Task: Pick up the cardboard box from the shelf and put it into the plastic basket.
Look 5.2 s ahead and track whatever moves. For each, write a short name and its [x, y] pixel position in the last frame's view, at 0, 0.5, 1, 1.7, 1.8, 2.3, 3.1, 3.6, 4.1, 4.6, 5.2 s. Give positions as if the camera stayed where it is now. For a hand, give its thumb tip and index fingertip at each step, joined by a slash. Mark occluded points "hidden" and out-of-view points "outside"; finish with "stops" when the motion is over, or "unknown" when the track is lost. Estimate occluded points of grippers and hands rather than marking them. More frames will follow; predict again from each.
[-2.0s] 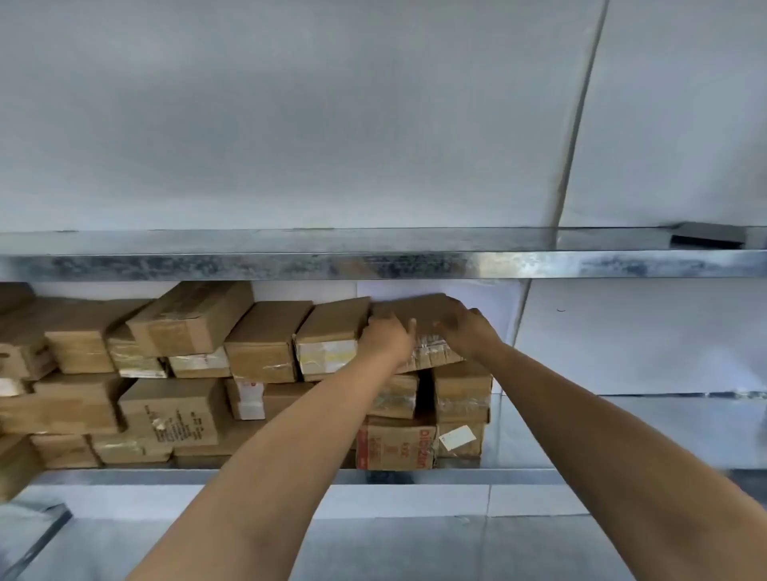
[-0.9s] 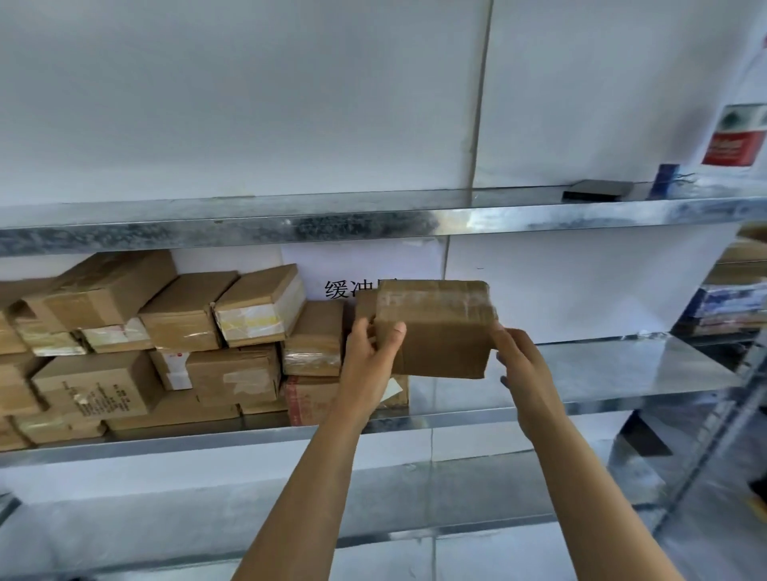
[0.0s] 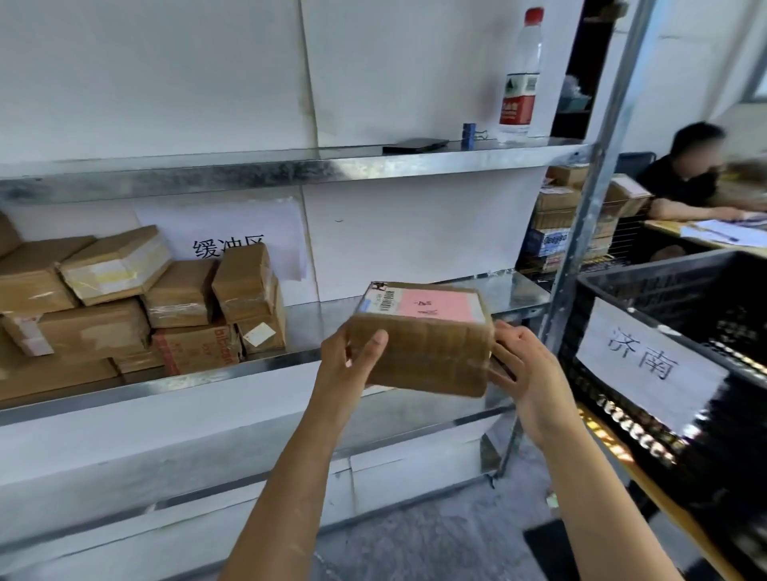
flat cardboard box with pink note and red mark: [422, 337] [532, 350] [734, 340] outside outside outside outside outside outside outside hidden
left hand: [392, 331]/[386, 314] [460, 324]/[433, 311] [650, 334]/[648, 311] outside outside outside outside outside outside [693, 280]/[670, 254] [382, 310]/[362, 288]
right hand: [493, 333]/[481, 343] [573, 380]/[572, 342] outside outside outside outside outside outside outside [694, 279]/[705, 242] [389, 312]/[393, 278]

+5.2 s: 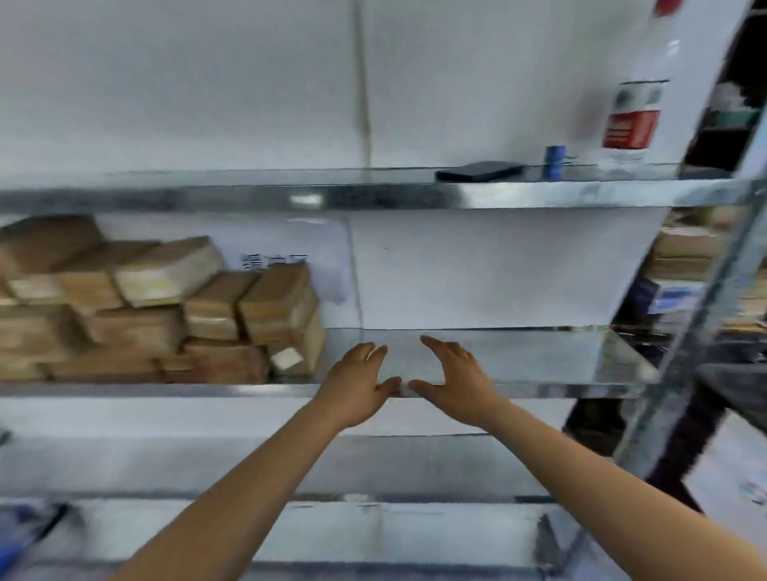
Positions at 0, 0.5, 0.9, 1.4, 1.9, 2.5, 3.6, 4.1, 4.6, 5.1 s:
long taped cardboard box with pink note: [277, 304] [277, 304] [278, 302] [276, 287] [295, 313] [329, 368] [412, 334] [379, 344] [419, 375] [555, 423]
left hand: [399, 372]/[385, 338] [271, 309]/[255, 286] [275, 279]/[262, 273] [268, 275]/[240, 258] [230, 299]/[262, 295] [278, 337]/[305, 339] [348, 343]/[327, 319] [356, 338]/[329, 302] [380, 354]/[385, 315] [527, 409]/[536, 353]
right hand: [405, 378]/[422, 332] [292, 318]/[305, 296] [283, 286]/[296, 277] [288, 282]/[290, 266] [327, 293]/[316, 291] [374, 361]/[359, 378] [434, 348]/[479, 312] [414, 357]/[447, 342] [450, 393]/[462, 373] [600, 477]/[610, 411]

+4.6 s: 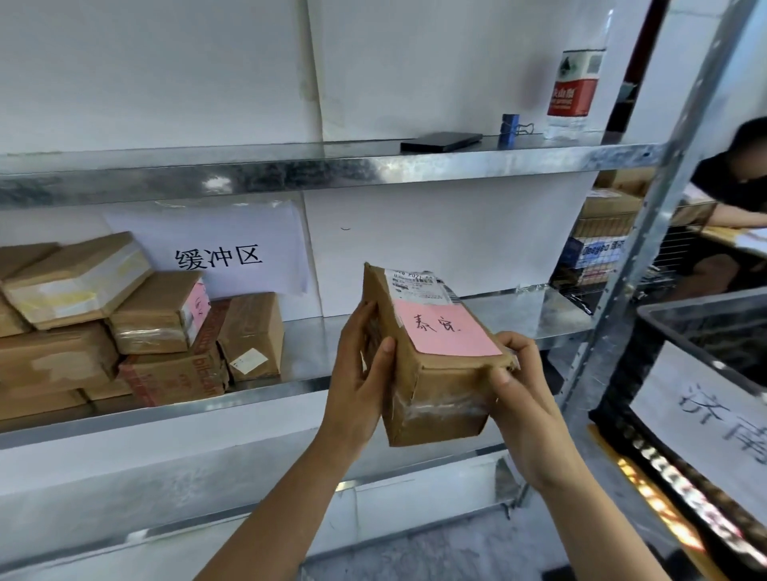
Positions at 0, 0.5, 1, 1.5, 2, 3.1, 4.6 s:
long taped cardboard box with pink note: [431, 357] [577, 381] outside outside outside outside hidden
left hand: [390, 342]/[382, 300] [563, 373]/[539, 318] outside outside outside outside [501, 350]/[479, 311]
right hand: [490, 371]/[478, 348] [625, 423]/[618, 361] outside unknown

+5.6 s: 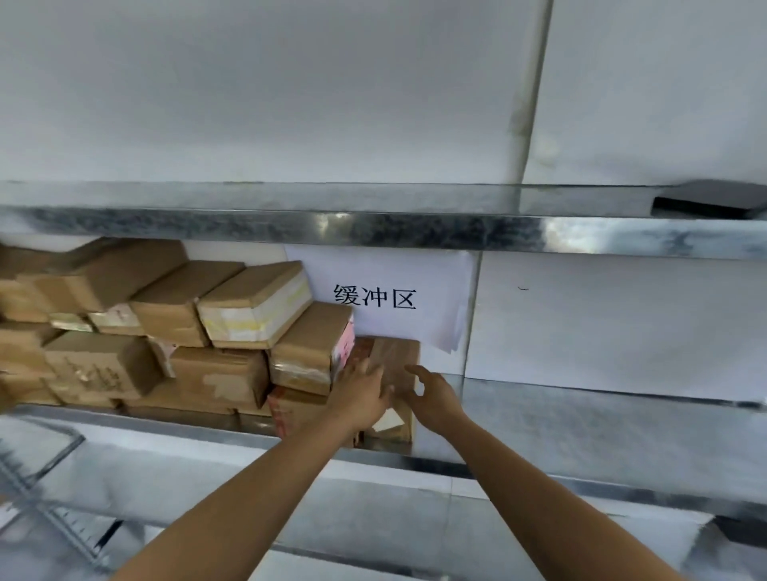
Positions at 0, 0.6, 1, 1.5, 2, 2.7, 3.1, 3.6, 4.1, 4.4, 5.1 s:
cardboard box with pink note and white end sticker: [392, 386] [405, 386] [414, 401] [470, 487] outside hidden hidden hidden hidden hidden hidden
left hand: [391, 382]/[381, 360] [394, 377]/[376, 351] [404, 419]/[377, 366] [408, 450]/[445, 457] [702, 531]/[729, 523] unknown
right hand: [398, 386]/[404, 367] [416, 391]/[421, 384] [432, 405]/[445, 374] [509, 548]/[519, 491] outside unknown

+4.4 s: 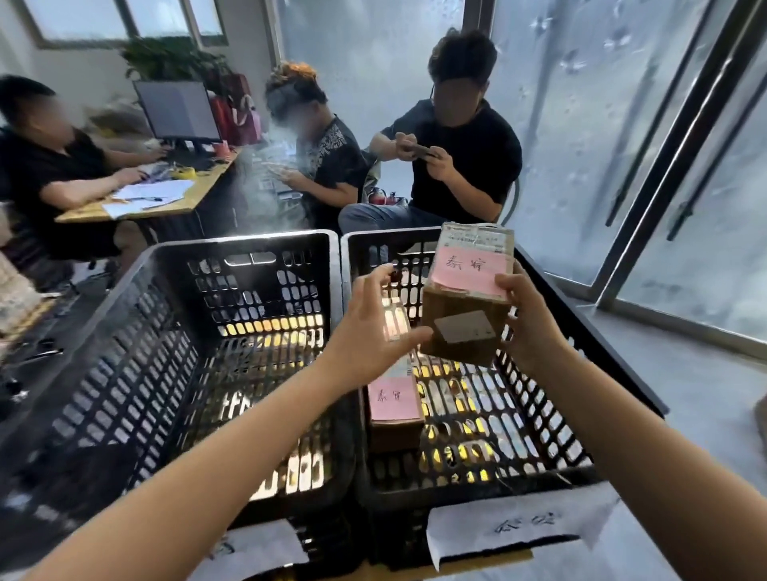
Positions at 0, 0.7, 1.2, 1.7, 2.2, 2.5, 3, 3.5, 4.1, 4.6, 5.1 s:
cardboard box with pink note and white end sticker: [469, 292] [433, 322] [424, 331] [425, 327] [427, 322] [431, 316] stops
left hand: [442, 331]/[396, 263] [395, 298]/[378, 280] [402, 312]/[388, 280] [401, 310]/[385, 282] [391, 308]/[379, 286] [358, 342]/[342, 312] [173, 532]/[118, 487] unknown
right hand: [493, 285]/[491, 257] [452, 295]/[448, 300] [441, 315]/[442, 307] [427, 338]/[427, 309] [420, 339]/[429, 296] [384, 336]/[385, 290] [183, 555]/[148, 456] unknown

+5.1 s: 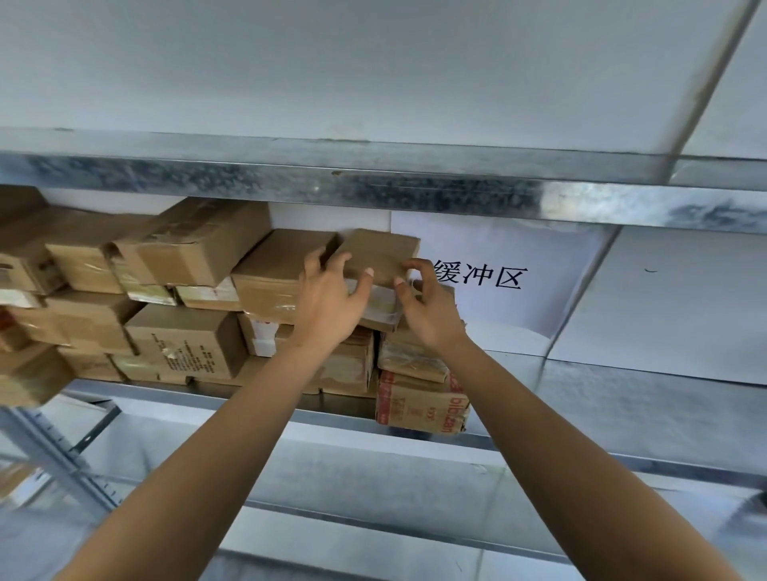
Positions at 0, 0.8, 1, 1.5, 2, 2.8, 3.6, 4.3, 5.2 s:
cardboard box with white-yellow tape and pink note: [373, 276] [497, 326] [586, 377] outside outside hidden outside outside outside
left hand: [367, 270]/[348, 253] [495, 350]/[457, 300] [577, 382]/[545, 337] [766, 437]/outside outside unknown
right hand: [395, 274]/[401, 263] [536, 341]/[560, 316] [659, 379]/[656, 346] outside outside unknown

